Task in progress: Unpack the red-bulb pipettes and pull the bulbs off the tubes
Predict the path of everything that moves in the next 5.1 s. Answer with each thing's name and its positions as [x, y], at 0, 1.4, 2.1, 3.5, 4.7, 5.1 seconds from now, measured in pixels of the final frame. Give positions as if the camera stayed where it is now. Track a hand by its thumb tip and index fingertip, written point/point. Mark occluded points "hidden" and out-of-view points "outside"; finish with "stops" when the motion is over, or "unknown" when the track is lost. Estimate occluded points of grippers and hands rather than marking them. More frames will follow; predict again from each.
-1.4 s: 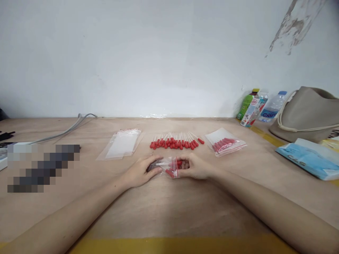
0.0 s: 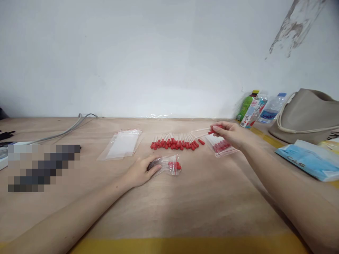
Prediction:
clear zip bag: [165, 166] [165, 166] [165, 166] [163, 174] [157, 157] [120, 146]
bunch of red-bulb pipettes: [209, 131] [195, 140] hidden hidden hidden hidden
bunch of red-bulb pipettes: [172, 166] [172, 166] [171, 166] [202, 125] hidden hidden
left hand: [160, 166]/[163, 158] [160, 166]/[163, 159] [161, 167]/[163, 158] [159, 164]/[166, 158] [147, 151]/[146, 150] [117, 146]/[120, 144]
right hand: [211, 127]/[210, 128] [195, 141]/[193, 141] [189, 153]/[188, 153] [208, 128]/[205, 125] [222, 137]/[228, 134] [227, 128]/[229, 129]

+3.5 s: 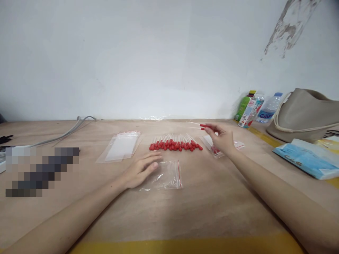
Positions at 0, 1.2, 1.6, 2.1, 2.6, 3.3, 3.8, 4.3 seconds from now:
clear zip bag: [162, 176] [156, 159] [119, 148] [116, 154] stops
clear zip bag: [221, 145] [220, 143] [220, 139] [178, 178] [176, 175] stops
left hand: [157, 166]/[165, 159] [146, 153]/[144, 152] [116, 148]/[119, 146] [156, 174]/[164, 161] [164, 187]/[172, 173] [165, 184]/[173, 173] [165, 183]/[172, 172] [168, 184]/[173, 168]
right hand: [206, 129]/[203, 126] [220, 137]/[227, 135] [225, 128]/[227, 129] [176, 161]/[179, 162] [179, 141]/[184, 146] [181, 136]/[185, 138] [187, 152]/[190, 152] [187, 165]/[189, 168]

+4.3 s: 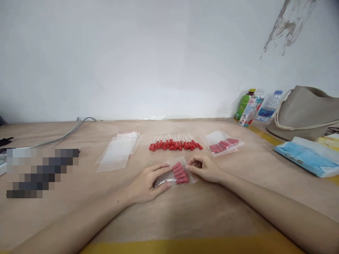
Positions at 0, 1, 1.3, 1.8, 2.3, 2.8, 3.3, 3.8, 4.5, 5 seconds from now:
clear zip bag: [175, 174] [167, 177] [168, 176] [166, 170] [173, 170] [171, 168] stops
bunch of red-bulb pipettes: hidden hidden hidden hidden hidden [174, 163] [183, 158] [201, 138] [188, 141] hidden
left hand: [168, 185]/[173, 168] [178, 166]/[185, 165] [181, 166]/[181, 169] [172, 158]/[177, 161] [173, 173]/[177, 159] [168, 177]/[172, 160] stops
right hand: [187, 165]/[189, 168] [186, 168]/[184, 170] [188, 166]/[185, 170] [190, 171]/[187, 173] [181, 168]/[178, 167] [177, 171]/[175, 163] [187, 158]/[187, 156] [208, 133]/[206, 132] [187, 141]/[185, 140] [179, 170]/[180, 169]

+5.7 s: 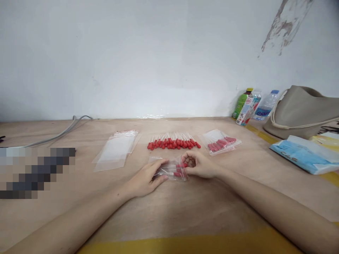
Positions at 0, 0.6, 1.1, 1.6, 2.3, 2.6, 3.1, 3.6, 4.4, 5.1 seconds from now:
clear zip bag: [169, 169] [169, 170] [170, 168] [171, 165] [170, 165] [168, 170] [162, 176] [156, 162] [111, 154] [111, 154]
clear zip bag: [220, 140] [220, 140] [220, 140] [220, 140] [220, 140] [217, 142] [216, 142] [217, 136] [168, 183] [167, 175]
bunch of red-bulb pipettes: [174, 171] [181, 168] [196, 152] [201, 138] [199, 141] hidden hidden hidden hidden hidden
left hand: [167, 177]/[171, 161] [167, 177]/[171, 161] [167, 184]/[175, 165] [167, 194]/[176, 169] [167, 194]/[177, 171] [167, 180]/[172, 171] [162, 165]/[164, 160] [149, 154]/[148, 151] [166, 178]/[172, 162] [166, 170]/[171, 159]
right hand: [181, 176]/[182, 166] [184, 179]/[183, 170] [203, 150]/[201, 147] [203, 140]/[202, 135] [201, 141]/[199, 138] [216, 139]/[224, 138] [215, 141]/[223, 139] [221, 133]/[223, 130] [177, 159]/[176, 151] [175, 169]/[177, 174]

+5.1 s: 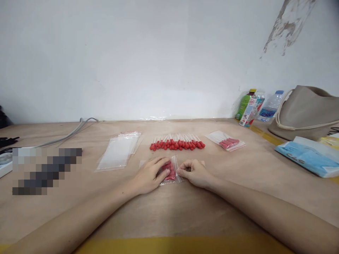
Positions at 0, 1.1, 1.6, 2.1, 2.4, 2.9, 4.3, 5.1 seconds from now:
bunch of red-bulb pipettes: hidden hidden hidden hidden hidden [171, 166] [209, 134] [203, 141]
left hand: [168, 170]/[173, 160] [174, 163]/[174, 167] [175, 165]/[175, 169] [174, 163]/[171, 170] [169, 158]/[173, 161] [168, 167]/[172, 154] [164, 175]/[167, 161] [165, 175]/[168, 163]
right hand: [176, 170]/[179, 175] [181, 169]/[179, 169] [179, 167]/[179, 171] [181, 166]/[180, 171] [182, 172]/[182, 174] [174, 171]/[172, 165] [213, 133]/[212, 132] [206, 142]/[203, 139]

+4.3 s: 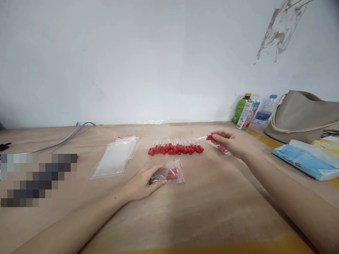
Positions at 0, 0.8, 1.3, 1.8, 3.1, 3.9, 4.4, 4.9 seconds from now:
clear zip bag: [168, 173] [168, 173] [168, 173] [168, 176] [168, 177] [167, 178] [163, 176] [117, 155]
clear zip bag: [221, 146] [221, 146] [221, 146] [221, 146] [221, 146] [221, 146] [219, 142] [202, 136]
bunch of red-bulb pipettes: [208, 138] [201, 145] [200, 145] [200, 147] hidden hidden hidden hidden
bunch of red-bulb pipettes: [167, 175] [168, 175] [168, 175] [168, 177] [196, 137] hidden hidden hidden
left hand: [163, 181]/[166, 166] [164, 181]/[167, 168] [164, 181]/[167, 168] [164, 186]/[167, 167] [164, 199]/[176, 178] [160, 175]/[166, 168] [153, 168]/[149, 171] [110, 155]/[112, 151]
right hand: [212, 137]/[210, 136] [205, 146]/[202, 143] [199, 145]/[199, 144] [183, 170]/[182, 168] [198, 139]/[195, 135] [196, 152]/[195, 155] [223, 147]/[224, 149] [204, 139]/[213, 127]

